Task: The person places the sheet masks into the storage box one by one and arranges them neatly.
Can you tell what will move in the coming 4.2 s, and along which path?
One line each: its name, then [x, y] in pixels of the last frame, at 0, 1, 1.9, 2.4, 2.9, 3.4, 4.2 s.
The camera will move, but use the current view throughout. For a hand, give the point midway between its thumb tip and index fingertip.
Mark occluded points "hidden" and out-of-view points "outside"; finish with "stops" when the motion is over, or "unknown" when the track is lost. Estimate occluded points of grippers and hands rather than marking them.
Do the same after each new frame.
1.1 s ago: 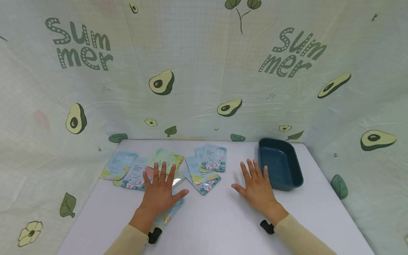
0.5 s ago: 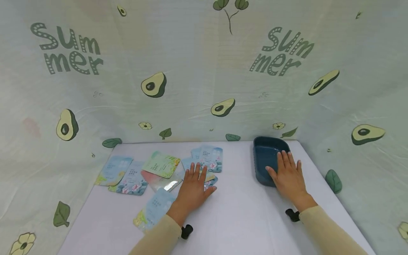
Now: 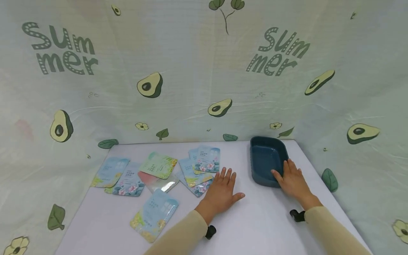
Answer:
dark teal storage box: [269, 161] [235, 175] [237, 175] [235, 174] [228, 173] [221, 171] [219, 169]
blue sheet mask packet with pink flowers: [207, 160] [207, 160] [206, 159] [193, 158] [191, 159] stops
blue and yellow sheet mask packet: [197, 160] [197, 160] [196, 159] [183, 159] stops
blue and yellow sheet mask packet: [194, 172] [194, 172] [194, 171] [181, 169] [179, 169] stops
blue sheet mask packet with pink flowers: [198, 183] [198, 183] [198, 180] [186, 177] [184, 177] [181, 179] [181, 179]
left hand: [241, 186] [232, 194] [211, 177] [194, 176] [188, 175] [193, 181] unknown
right hand: [283, 168] [251, 185] stops

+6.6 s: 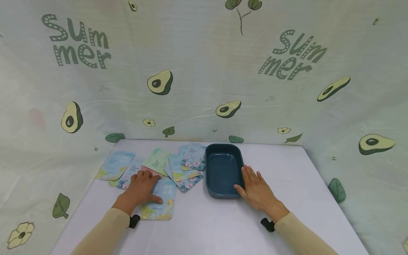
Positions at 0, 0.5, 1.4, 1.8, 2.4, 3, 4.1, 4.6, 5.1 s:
blue and yellow sheet mask packet: [159, 198] [157, 192] [160, 184] [164, 182] [165, 188] [169, 173] [221, 161] stops
left hand: [160, 192] [153, 186] [153, 175] [157, 170] [160, 180] [161, 166] [216, 152] [220, 155] [219, 156]

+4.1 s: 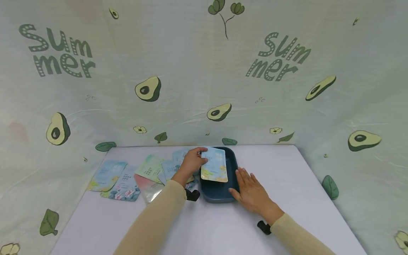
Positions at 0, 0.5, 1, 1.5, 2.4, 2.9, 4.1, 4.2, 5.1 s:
blue and yellow sheet mask packet: [214, 164] [216, 167] [216, 167] [216, 167] [216, 171] stops
blue sheet mask packet with pink flowers: [187, 161] [187, 161] [187, 161] [187, 161] [187, 161] [187, 161] [188, 163] [187, 165] [164, 190]
left hand: [209, 156] [212, 159] [212, 159] [212, 159] [204, 156] [178, 160] [191, 180] [188, 183] [162, 205]

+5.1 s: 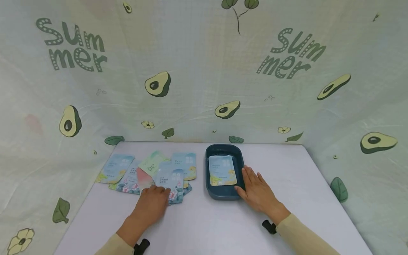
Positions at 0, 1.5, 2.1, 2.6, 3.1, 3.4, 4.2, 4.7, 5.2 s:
blue sheet mask packet with pink flowers: [170, 186] [171, 175] [170, 177] [170, 177] [172, 179] [175, 174] [194, 154] [209, 155] [217, 158]
left hand: [168, 200] [165, 168] [160, 170] [163, 165] [165, 170] [166, 165] [185, 147] [202, 148] [212, 151]

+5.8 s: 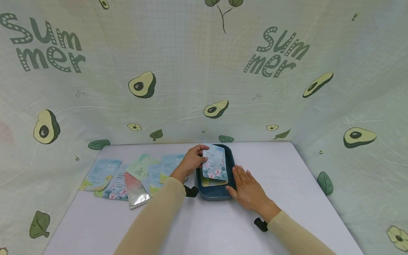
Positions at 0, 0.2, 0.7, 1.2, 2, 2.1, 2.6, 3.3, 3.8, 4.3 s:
blue sheet mask packet with pink flowers: [214, 162] [214, 163] [214, 165] [213, 165] [215, 166] [215, 167] [213, 170] stops
blue and yellow sheet mask packet: [173, 169] [173, 169] [173, 169] [173, 169] [173, 169] [173, 169] [173, 169] [173, 169] [172, 173] [165, 192]
left hand: [210, 155] [210, 155] [211, 158] [210, 158] [209, 159] [209, 158] [199, 155] [175, 171] [174, 184] [167, 207]

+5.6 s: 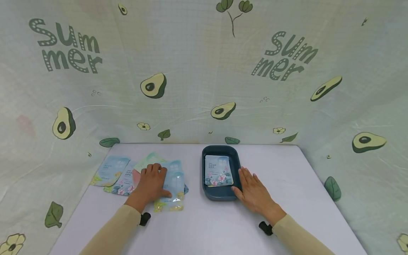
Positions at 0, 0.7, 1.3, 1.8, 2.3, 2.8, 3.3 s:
blue and yellow sheet mask packet: [170, 191] [170, 179] [173, 178] [174, 179] [175, 175] [187, 162] [209, 159]
left hand: [167, 186] [165, 170] [167, 166] [167, 172] [166, 168] [177, 157] [201, 153]

